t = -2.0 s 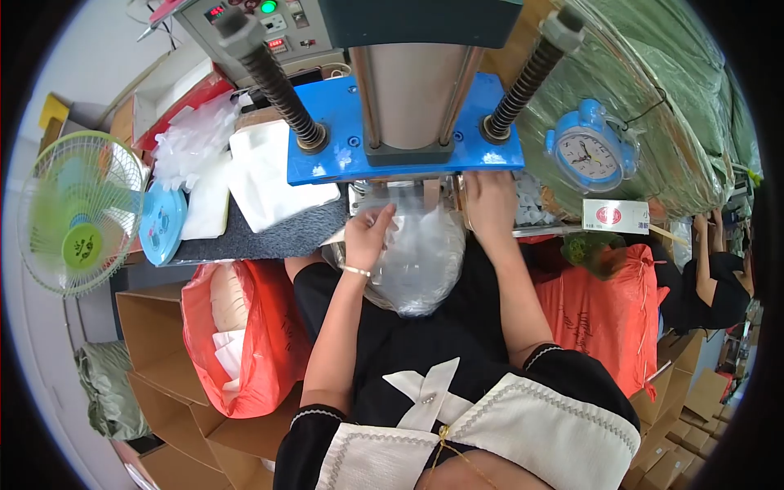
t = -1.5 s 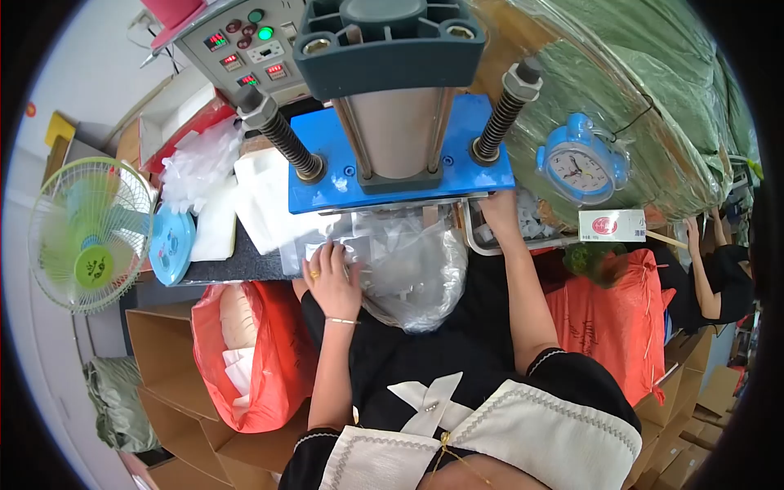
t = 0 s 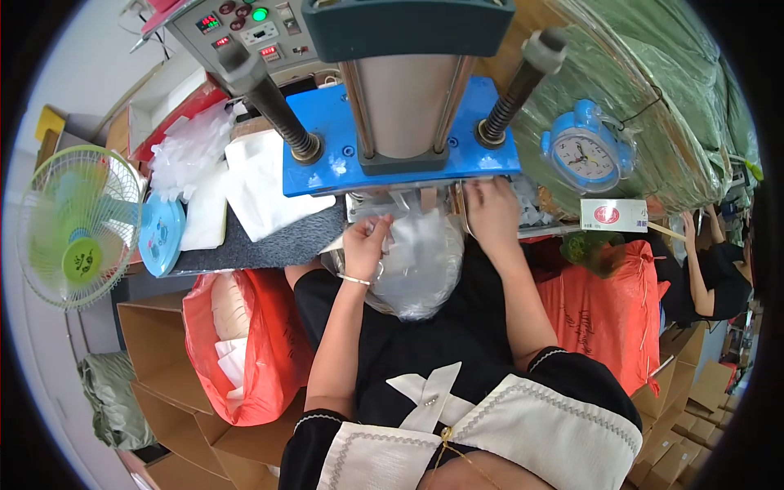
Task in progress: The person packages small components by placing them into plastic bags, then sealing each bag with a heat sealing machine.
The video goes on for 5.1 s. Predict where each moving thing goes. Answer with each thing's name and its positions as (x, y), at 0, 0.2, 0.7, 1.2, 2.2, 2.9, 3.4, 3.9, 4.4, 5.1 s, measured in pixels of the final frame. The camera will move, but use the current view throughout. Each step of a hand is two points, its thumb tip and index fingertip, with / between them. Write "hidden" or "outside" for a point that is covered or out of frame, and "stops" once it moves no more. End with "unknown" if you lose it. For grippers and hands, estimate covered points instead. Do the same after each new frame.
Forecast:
clear plastic pouch: hidden hidden (368, 241) (401, 242) hidden hidden hidden hidden hidden hidden
clear plastic pouch: hidden hidden hidden hidden (389, 256) (396, 233) hidden hidden hidden hidden
clear plastic pouch: hidden hidden hidden hidden hidden (311, 233) (389, 253) (400, 236) hidden hidden
clear plastic pouch: hidden hidden hidden hidden hidden hidden hidden hidden (364, 243) (400, 239)
white plastic spout: hidden hidden (439, 213) (398, 193) hidden hidden hidden hidden hidden hidden
left hand: (388, 215)/(390, 231) (371, 216)/(345, 213) (370, 263)/(358, 263) (391, 222)/(393, 232) (402, 255)/(398, 256) (344, 245)/(327, 234) (398, 251)/(391, 258) (383, 217)/(367, 222) (366, 264)/(353, 268) (390, 220)/(374, 221)
right hand: (471, 188)/(474, 176) (477, 187)/(478, 172) (449, 216)/(447, 208) (467, 193)/(467, 185) (414, 217)/(407, 212) (489, 179)/(489, 170) (411, 217)/(400, 204) (497, 206)/(491, 193) (448, 218)/(439, 202) (480, 205)/(477, 193)

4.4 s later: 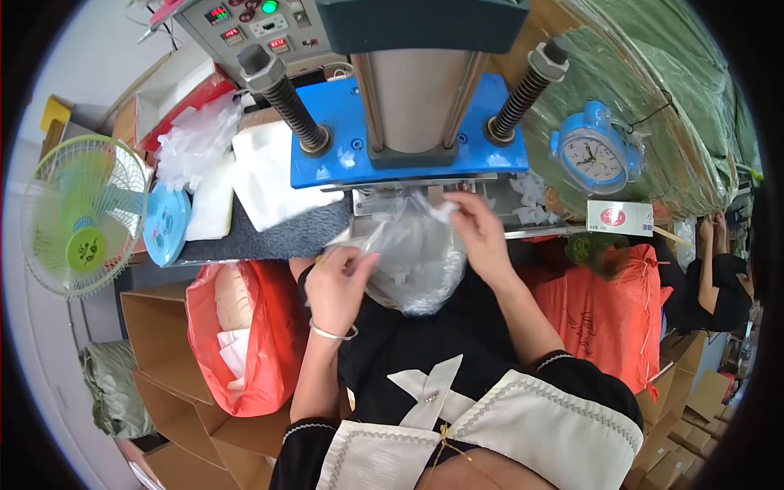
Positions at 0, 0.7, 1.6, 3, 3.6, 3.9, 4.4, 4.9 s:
clear plastic pouch: (370, 236) (406, 234) hidden hidden hidden hidden hidden hidden
clear plastic pouch: hidden hidden hidden (395, 253) (409, 233) (413, 236) (398, 250) (396, 252)
white plastic spout: hidden hidden hidden (420, 225) (405, 187) (410, 189) (401, 200) (393, 210)
left hand: (371, 257)/(358, 262) (397, 215)/(380, 215) (405, 242)/(404, 243) (406, 255)/(400, 257) (394, 209)/(397, 221) (401, 224)/(401, 235) (383, 252)/(385, 257) (380, 234)/(380, 236)
right hand: (454, 215)/(446, 198) (486, 203)/(484, 191) (419, 206)/(422, 193) (423, 219)/(417, 216) (496, 191)/(493, 177) (488, 193)/(487, 180) (403, 203)/(414, 186) (416, 213)/(406, 217)

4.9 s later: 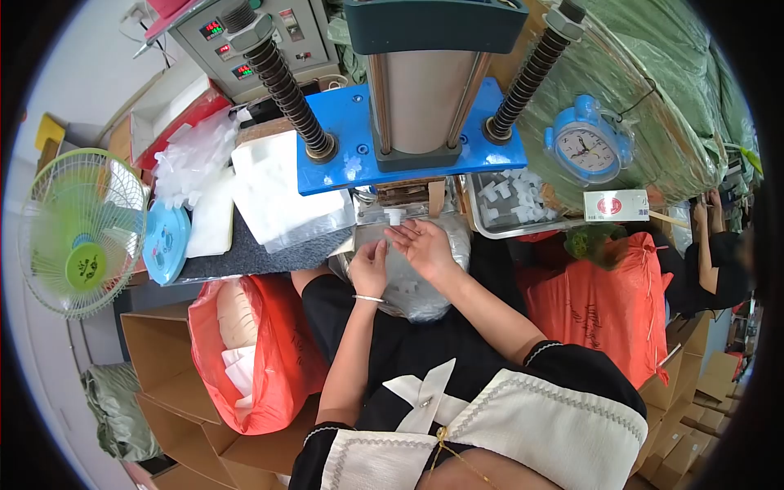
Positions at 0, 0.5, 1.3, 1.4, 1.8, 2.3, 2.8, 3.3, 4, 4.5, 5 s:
clear plastic pouch: (399, 258) (396, 262) (402, 261) (403, 261) (405, 251) (406, 236) hidden hidden hidden hidden hidden
clear plastic pouch: hidden hidden hidden hidden hidden (305, 219) (399, 236) (408, 240) (409, 237) hidden hidden
clear plastic pouch: hidden hidden hidden hidden hidden hidden hidden hidden (357, 243) (399, 253) (409, 245)
white plastic spout: (394, 217) (390, 231) (430, 219) (428, 217) (420, 209) hidden hidden hidden hidden hidden hidden
white plastic spout: hidden hidden hidden hidden hidden hidden (429, 216) (404, 193) hidden hidden hidden
white plastic spout: hidden hidden hidden hidden hidden hidden hidden hidden (455, 206) (428, 210) (412, 199)
left hand: (382, 242)/(382, 244) (371, 251)/(375, 252) (417, 267)/(416, 268) (415, 266)/(413, 266) (408, 249)/(411, 253) (352, 215)/(313, 197) (402, 263)/(393, 265) (401, 218)/(402, 229) (361, 255)/(354, 258) (402, 251)/(401, 255) (400, 231)/(403, 237)
right hand: (417, 219)/(407, 223) (398, 221)/(394, 225) (435, 214)/(427, 208) (438, 220)/(434, 215) (437, 213)/(438, 200) (485, 194)/(482, 184) (444, 212)/(434, 209) (497, 187)/(499, 177) (467, 206)/(457, 196) (434, 208)/(424, 205) (440, 212)/(438, 193)

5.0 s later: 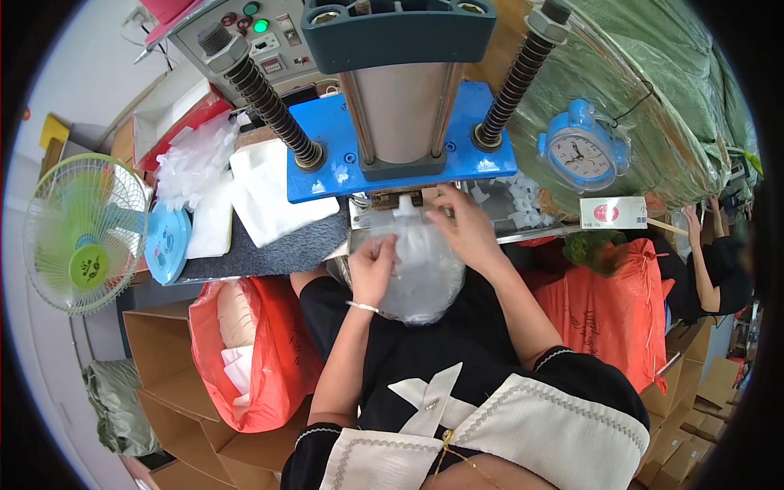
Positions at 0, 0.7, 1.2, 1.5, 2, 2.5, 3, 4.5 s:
clear plastic pouch: hidden (316, 244) (397, 255) (404, 244) (400, 240) hidden hidden hidden
clear plastic pouch: hidden hidden hidden hidden (302, 224) (389, 254) (407, 242) hidden
white plastic spout: hidden (494, 187) (414, 215) (402, 200) hidden hidden hidden hidden
white plastic spout: hidden hidden hidden hidden (485, 195) (426, 224) (399, 198) hidden
left hand: (393, 236)/(397, 243) (346, 265)/(329, 251) (403, 253)/(397, 259) (394, 232)/(397, 243) (348, 239)/(317, 219) (393, 265)/(386, 264) (389, 230)/(395, 237) (389, 223)/(393, 235)
right hand: (433, 217)/(431, 199) (493, 189)/(496, 184) (418, 215)/(411, 204) (449, 204)/(448, 192) (482, 199)/(490, 186) (435, 219)/(424, 208) (458, 189)/(462, 183) (475, 183)/(479, 177)

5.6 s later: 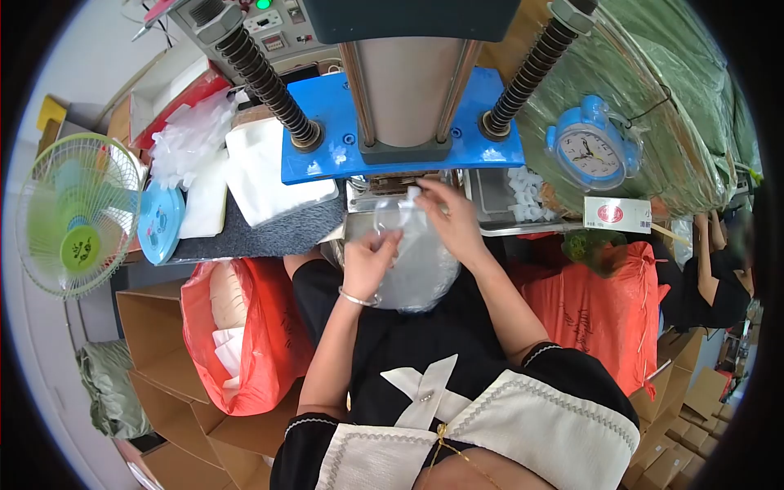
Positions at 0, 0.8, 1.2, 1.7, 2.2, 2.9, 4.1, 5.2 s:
clear plastic pouch: (394, 243) (399, 228) hidden hidden hidden hidden hidden hidden
clear plastic pouch: hidden (314, 228) (370, 232) (390, 246) (400, 229) hidden hidden hidden
clear plastic pouch: hidden hidden hidden hidden hidden (390, 243) (401, 228) hidden
clear plastic pouch: hidden hidden hidden hidden hidden hidden (329, 247) (397, 228)
white plastic spout: hidden hidden (500, 180) (417, 212) hidden hidden hidden hidden
left hand: (398, 232)/(396, 242) (332, 229)/(330, 226) (370, 244)/(363, 245) (411, 245)/(409, 246) (354, 199)/(317, 184) (397, 243)/(389, 246) (345, 244)/(336, 246) (339, 198)/(299, 182)
right hand: (417, 200)/(417, 189) (488, 172)/(490, 158) (498, 184)/(503, 174) (417, 210)/(416, 205) (477, 177)/(481, 163) (416, 204)/(403, 195) (480, 192)/(475, 185) (478, 175)/(480, 167)

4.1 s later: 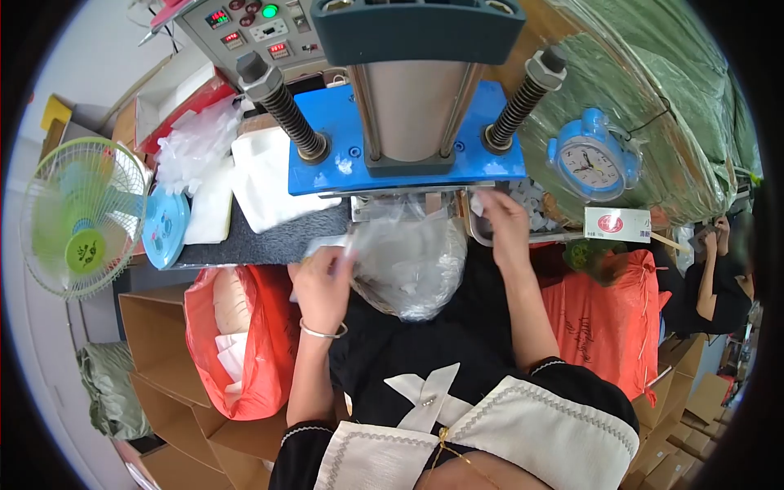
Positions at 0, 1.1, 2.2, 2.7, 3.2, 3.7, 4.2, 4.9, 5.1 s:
clear plastic pouch: (333, 256) (401, 238) hidden hidden hidden hidden hidden hidden hidden
clear plastic pouch: hidden hidden (394, 253) (403, 237) hidden hidden hidden hidden hidden
clear plastic pouch: hidden hidden hidden hidden (377, 242) (404, 241) (401, 236) hidden hidden
clear plastic pouch: hidden hidden hidden hidden hidden hidden (321, 235) (404, 238) (402, 238)
white plastic spout: hidden hidden hidden hidden (435, 220) (403, 194) hidden hidden hidden
white plastic spout: hidden hidden hidden hidden hidden hidden (487, 187) (402, 196) hidden
left hand: (349, 253)/(341, 255) (343, 207)/(304, 191) (408, 254)/(409, 255) (362, 209)/(325, 196) (381, 260)/(367, 259) (394, 217)/(394, 232) (343, 254)/(329, 241) (389, 234)/(390, 240) (391, 221)/(380, 225)
right hand: (482, 202)/(477, 195) (481, 185)/(483, 177) (419, 211)/(418, 206) (487, 190)/(485, 172) (449, 215)/(442, 209) (478, 193)/(485, 183) (489, 188)/(494, 178) (455, 195)/(457, 184) (489, 177)/(487, 156)

